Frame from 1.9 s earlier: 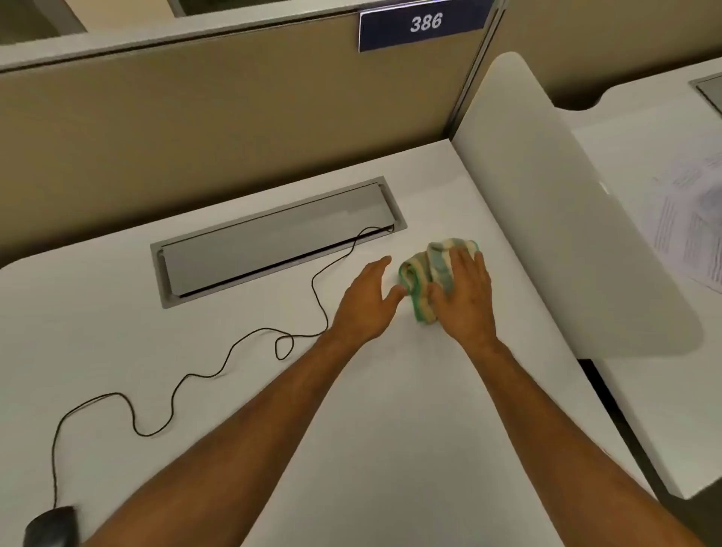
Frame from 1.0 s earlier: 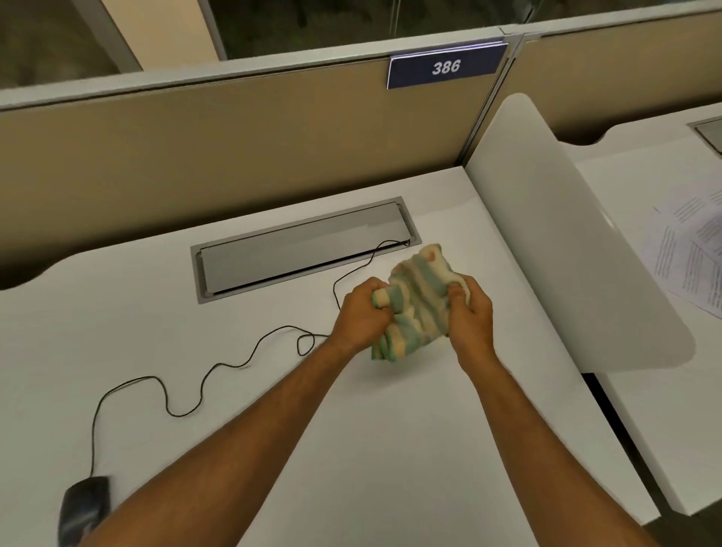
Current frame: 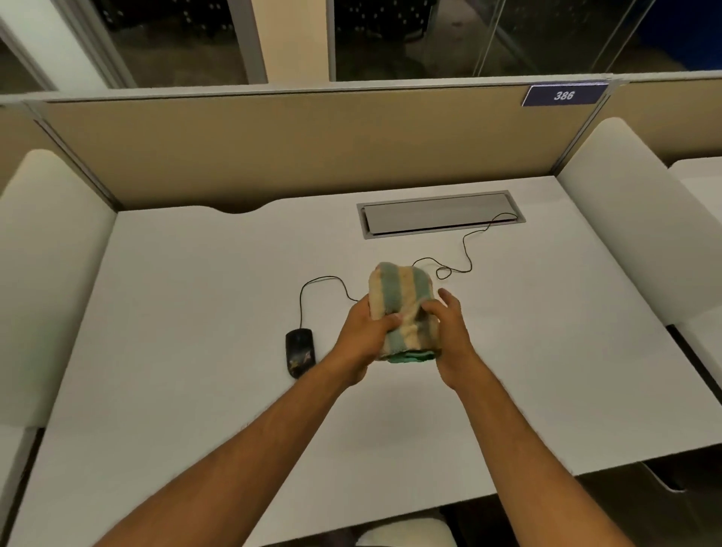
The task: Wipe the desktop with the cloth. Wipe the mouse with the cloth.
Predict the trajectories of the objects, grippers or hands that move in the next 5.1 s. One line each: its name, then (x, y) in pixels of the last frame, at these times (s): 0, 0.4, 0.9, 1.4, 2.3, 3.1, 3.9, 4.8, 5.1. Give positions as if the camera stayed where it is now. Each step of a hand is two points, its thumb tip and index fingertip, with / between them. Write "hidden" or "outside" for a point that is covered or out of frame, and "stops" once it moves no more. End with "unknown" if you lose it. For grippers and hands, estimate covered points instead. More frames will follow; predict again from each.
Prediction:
green and yellow striped cloth: (403, 312) (365, 340) (350, 342) (331, 348) (315, 334) (316, 325) (308, 328) (312, 343) (330, 376)
left hand: (399, 316)/(401, 296) (361, 346)/(356, 329) (307, 378)/(281, 326) (312, 377)/(291, 331) stops
right hand: (417, 302)/(419, 296) (359, 339)/(360, 328) (346, 329)/(348, 319) (321, 331)/(326, 327) (306, 319)/(313, 316) (303, 313)/(313, 307) (293, 319)/(303, 311) (298, 344)/(305, 330) (318, 373)/(321, 357)

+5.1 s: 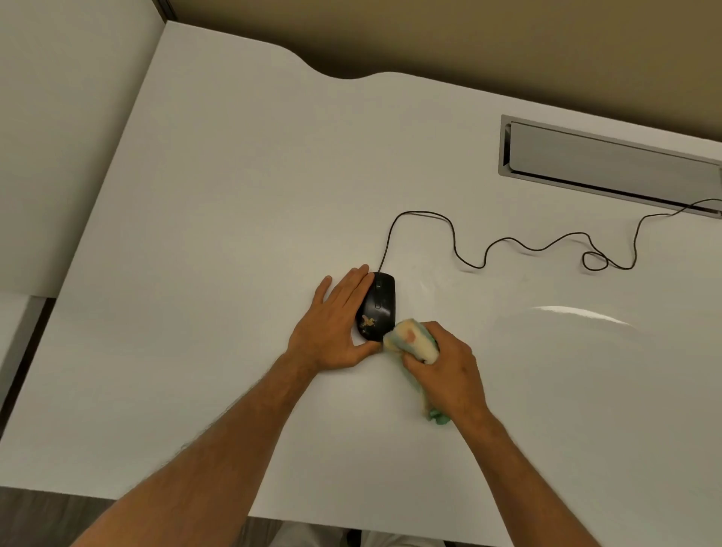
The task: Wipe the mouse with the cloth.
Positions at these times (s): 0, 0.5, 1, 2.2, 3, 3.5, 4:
green and yellow striped cloth: (417, 363) (421, 362) (323, 363) (323, 315) (319, 299) (320, 337) (322, 313)
left hand: (385, 342)/(366, 274) (377, 327)/(356, 269) (348, 361)/(328, 322) (338, 353)/(366, 310) (348, 321)/(361, 272) (329, 378)/(366, 347) (349, 333)/(368, 291)
right hand: (400, 352)/(410, 332) (426, 348)/(446, 319) (329, 412)/(323, 360) (379, 338)/(380, 277) (377, 337)/(380, 274) (378, 337)/(380, 275) (410, 315)/(380, 273)

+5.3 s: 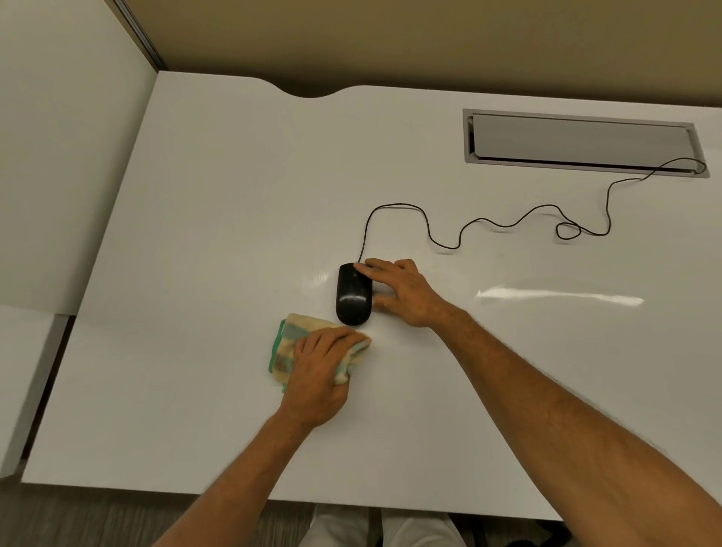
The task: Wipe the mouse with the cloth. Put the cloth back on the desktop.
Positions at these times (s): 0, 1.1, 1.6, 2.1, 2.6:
green and yellow striped cloth: (315, 351) (456, 303) (624, 227) outside outside
left hand: (344, 363)/(357, 334) (432, 316)/(427, 280) (628, 225)/(595, 189) outside (721, 222)/outside
right hand: (376, 301)/(365, 259) (497, 301)/(473, 272) (680, 219)/(718, 180) outside outside

